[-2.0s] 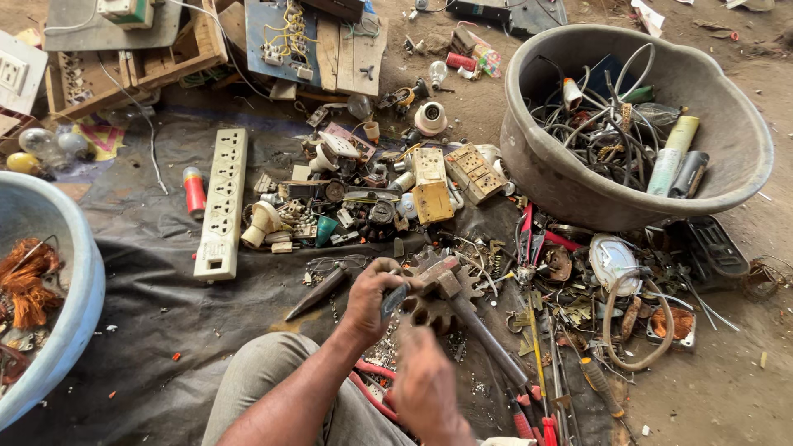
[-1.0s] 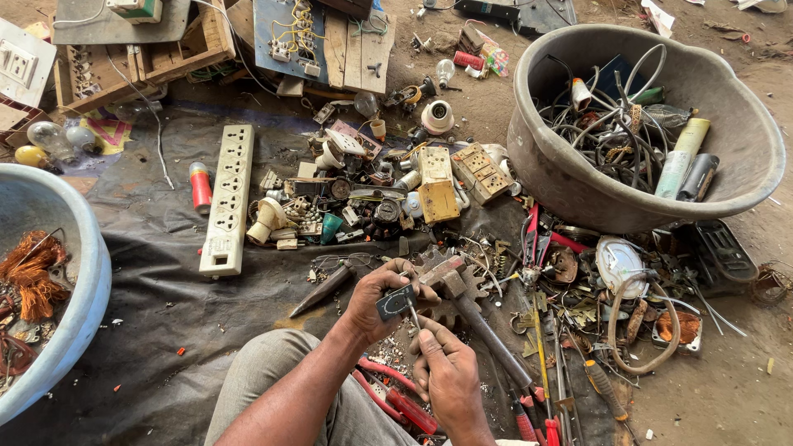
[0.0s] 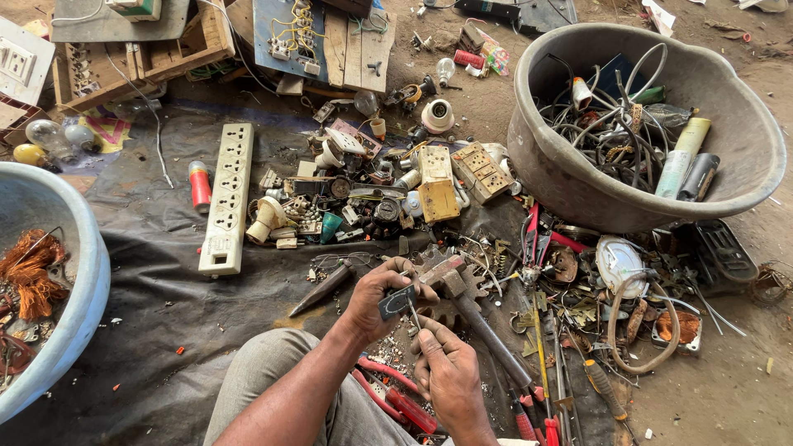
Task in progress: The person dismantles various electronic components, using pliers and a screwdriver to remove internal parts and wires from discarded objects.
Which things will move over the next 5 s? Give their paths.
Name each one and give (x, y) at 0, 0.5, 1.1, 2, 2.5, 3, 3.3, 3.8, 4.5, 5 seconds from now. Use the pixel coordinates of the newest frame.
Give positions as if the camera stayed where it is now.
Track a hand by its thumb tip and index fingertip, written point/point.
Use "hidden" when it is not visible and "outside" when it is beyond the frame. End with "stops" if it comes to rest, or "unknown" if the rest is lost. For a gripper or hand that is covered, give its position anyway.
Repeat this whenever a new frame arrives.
small dark rotary fan regulator: (398, 301) (400, 303) (399, 307) (399, 307) (396, 309) (379, 283) (380, 289) (378, 283) (366, 295) (373, 297)
thin green-handled screwdriver: (418, 323) (420, 328) (415, 323) (415, 328) (411, 319) (406, 345) hidden hidden hidden hidden
red-handled pliers: (384, 388) (384, 388) (384, 388) (384, 388) (384, 388) (384, 388) (384, 388) (378, 393) (396, 364) (400, 359)
left hand: (405, 280)/(412, 269) (406, 288)/(409, 276) (406, 295)/(408, 281) (405, 294)/(405, 282) (402, 298)/(401, 288) (375, 250)/(384, 254) (380, 255)/(393, 265) (375, 249)/(391, 256) (381, 274)/(388, 266) (395, 287)/(398, 277)
right hand: (424, 332)/(412, 320) (428, 336)/(413, 323) (426, 358)/(421, 320) (417, 338)/(409, 324) (408, 340)/(416, 317) (419, 356)/(411, 342) (406, 370)/(403, 363) (367, 394)/(375, 390) (416, 429)/(384, 379) (419, 419)/(405, 394)

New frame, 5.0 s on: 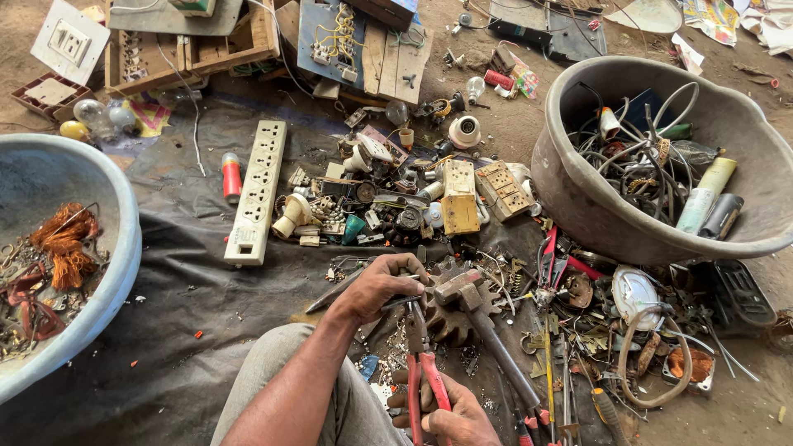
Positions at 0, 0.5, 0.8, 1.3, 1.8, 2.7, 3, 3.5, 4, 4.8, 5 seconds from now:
small dark rotary fan regulator: (399, 297) (403, 298) (404, 300) (407, 299) (409, 300) (412, 302) (412, 305) (389, 269) (407, 278) (422, 299) (422, 302)
thin green-handled screwdriver: hidden hidden hidden hidden hidden hidden hidden hidden (427, 373) (439, 335) (444, 331)
red-handled pliers: (421, 361) (424, 362) (425, 362) (428, 363) (433, 358) (437, 365) (436, 367) (392, 371) (407, 400) stops
left hand: (421, 289)/(425, 280) (427, 293)/(427, 288) (426, 295)/(428, 289) (428, 293)/(429, 289) (427, 288)/(427, 283) (429, 296)/(430, 291) (427, 299)/(428, 296) (385, 240)/(389, 244) (407, 247)/(418, 256) (432, 279)/(444, 274) (430, 265)/(439, 276)
right hand: (435, 422)/(421, 397) (448, 424)/(431, 406) (451, 428)/(409, 384) (450, 427)/(443, 406) (460, 421)/(427, 380) (466, 431)/(422, 400) (458, 430)/(436, 402) (402, 403)/(405, 381) (428, 388)/(437, 380) (445, 349)/(433, 338) (449, 344)/(438, 332)

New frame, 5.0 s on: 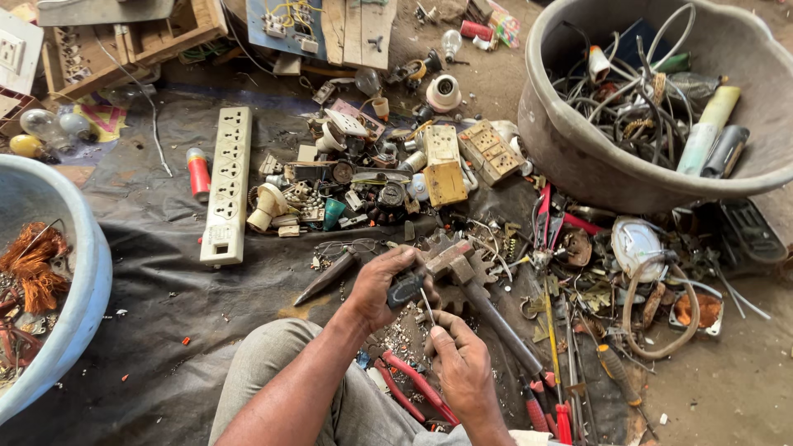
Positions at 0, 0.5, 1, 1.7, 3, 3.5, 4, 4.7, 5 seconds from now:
small dark rotary fan regulator: (404, 290) (407, 290) (408, 291) (389, 269) (410, 286) (412, 294) stops
left hand: (409, 250)/(420, 261) (418, 265)/(422, 258) (419, 267)/(423, 258) (390, 244)/(393, 234) (423, 270)/(424, 262) (423, 277)/(424, 271) (418, 288)/(419, 283) stops
right hand: (436, 331)/(426, 318) (433, 325)/(422, 313) (436, 328)/(426, 313) (440, 333)/(445, 314) (424, 331)/(421, 311) (427, 330)/(433, 308) (436, 342)/(436, 311) (428, 337)/(420, 315) (428, 337)/(430, 305)

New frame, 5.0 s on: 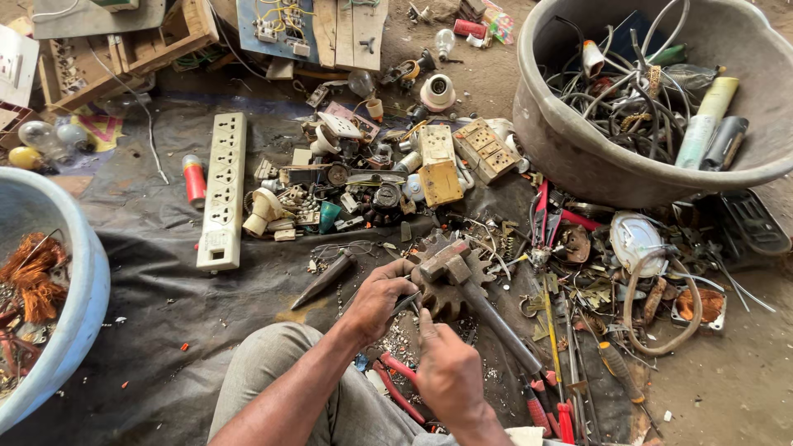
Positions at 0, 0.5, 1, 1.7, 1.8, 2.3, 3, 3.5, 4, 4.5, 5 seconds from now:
thin green-handled screwdriver: (420, 317) (429, 328) (432, 321) (433, 321) (434, 320) (440, 322) (443, 321) (433, 322) stops
left hand: (415, 287)/(416, 283) (414, 285)/(417, 280) (416, 285)/(421, 282) (416, 282)/(419, 279) (421, 288)/(423, 285) (419, 276)/(425, 279) (422, 283)/(425, 285) (410, 264)/(415, 266) (413, 278)/(417, 271) (413, 278)/(417, 271) (418, 285)/(421, 280)
right hand: (422, 339)/(423, 306) (429, 331)/(430, 328) (439, 323)/(442, 323) (429, 328)/(437, 319) (432, 324)/(442, 320) (425, 306)/(430, 298) (423, 312)/(425, 306) (431, 339)/(431, 321) (431, 336)/(422, 324) (433, 335)/(421, 324) (431, 338)/(427, 320)

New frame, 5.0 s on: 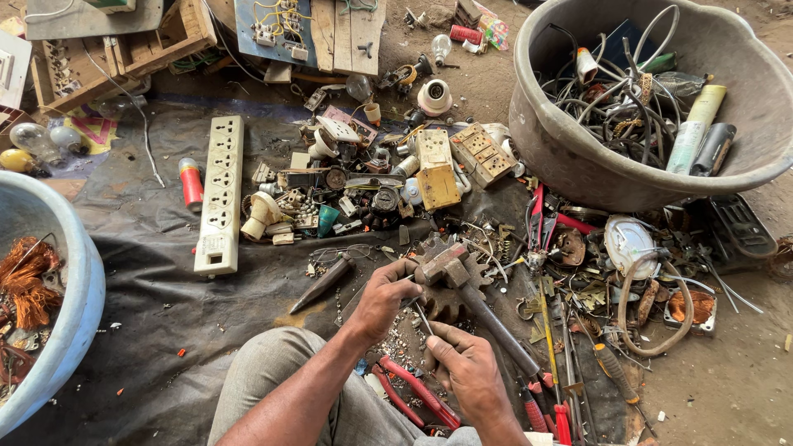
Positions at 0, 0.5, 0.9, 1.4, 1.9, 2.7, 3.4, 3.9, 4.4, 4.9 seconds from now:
small dark rotary fan regulator: (406, 297) (409, 297) (410, 299) (413, 301) (417, 302) (421, 303) (418, 312) stops
left hand: (418, 288)/(421, 284) (418, 290)/(422, 284) (419, 290)/(423, 284) (420, 293)/(423, 286) (422, 293)/(426, 287) (427, 302)/(429, 295) (424, 287)/(430, 287) (423, 286)/(431, 297) stops
right hand: (431, 341)/(426, 323) (442, 331)/(441, 336) (425, 342)/(441, 331) (433, 337)/(442, 326) (432, 332)/(440, 323) (434, 333)/(437, 330) (430, 315)/(434, 305) (427, 323)/(430, 315) stops

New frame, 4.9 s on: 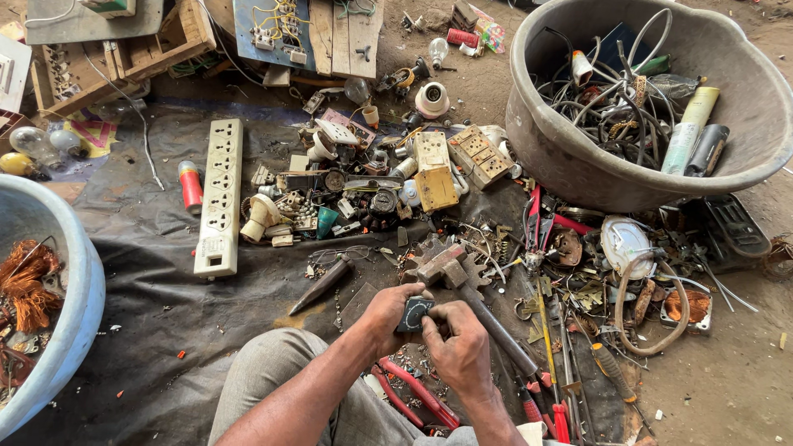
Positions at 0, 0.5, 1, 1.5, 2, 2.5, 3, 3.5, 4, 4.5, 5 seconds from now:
small dark rotary fan regulator: (415, 312) (416, 312) (414, 300) (414, 308) (415, 296) (401, 288) (395, 286) (383, 267) (381, 279) (380, 283) (385, 286)
square dial faceplate with pale back: hidden hidden (458, 301) (444, 301) (619, 248) (619, 248) (619, 248) (619, 248) (616, 235) (635, 228) hidden
small grey regulator casing: hidden hidden hidden hidden hidden (455, 300) (441, 324) hidden hidden hidden hidden
left hand: (419, 284)/(427, 298) (417, 284)/(425, 295) (422, 284)/(424, 284) (427, 291)/(429, 305) (411, 274)/(421, 268) (394, 265)/(416, 263) (397, 270)/(403, 245) (379, 256)/(384, 247) (385, 265)/(388, 255) (386, 266)/(390, 257) (390, 267)/(394, 257)
right hand: (427, 320)/(431, 316) (416, 333)/(431, 288) (464, 302)/(446, 291) (447, 304)/(448, 300) (446, 307)/(459, 284) (462, 298)/(459, 283) (438, 327)/(433, 323) (367, 356)/(354, 323) (587, 254)/(619, 245) (596, 246)/(616, 238) (629, 235)/(645, 233)

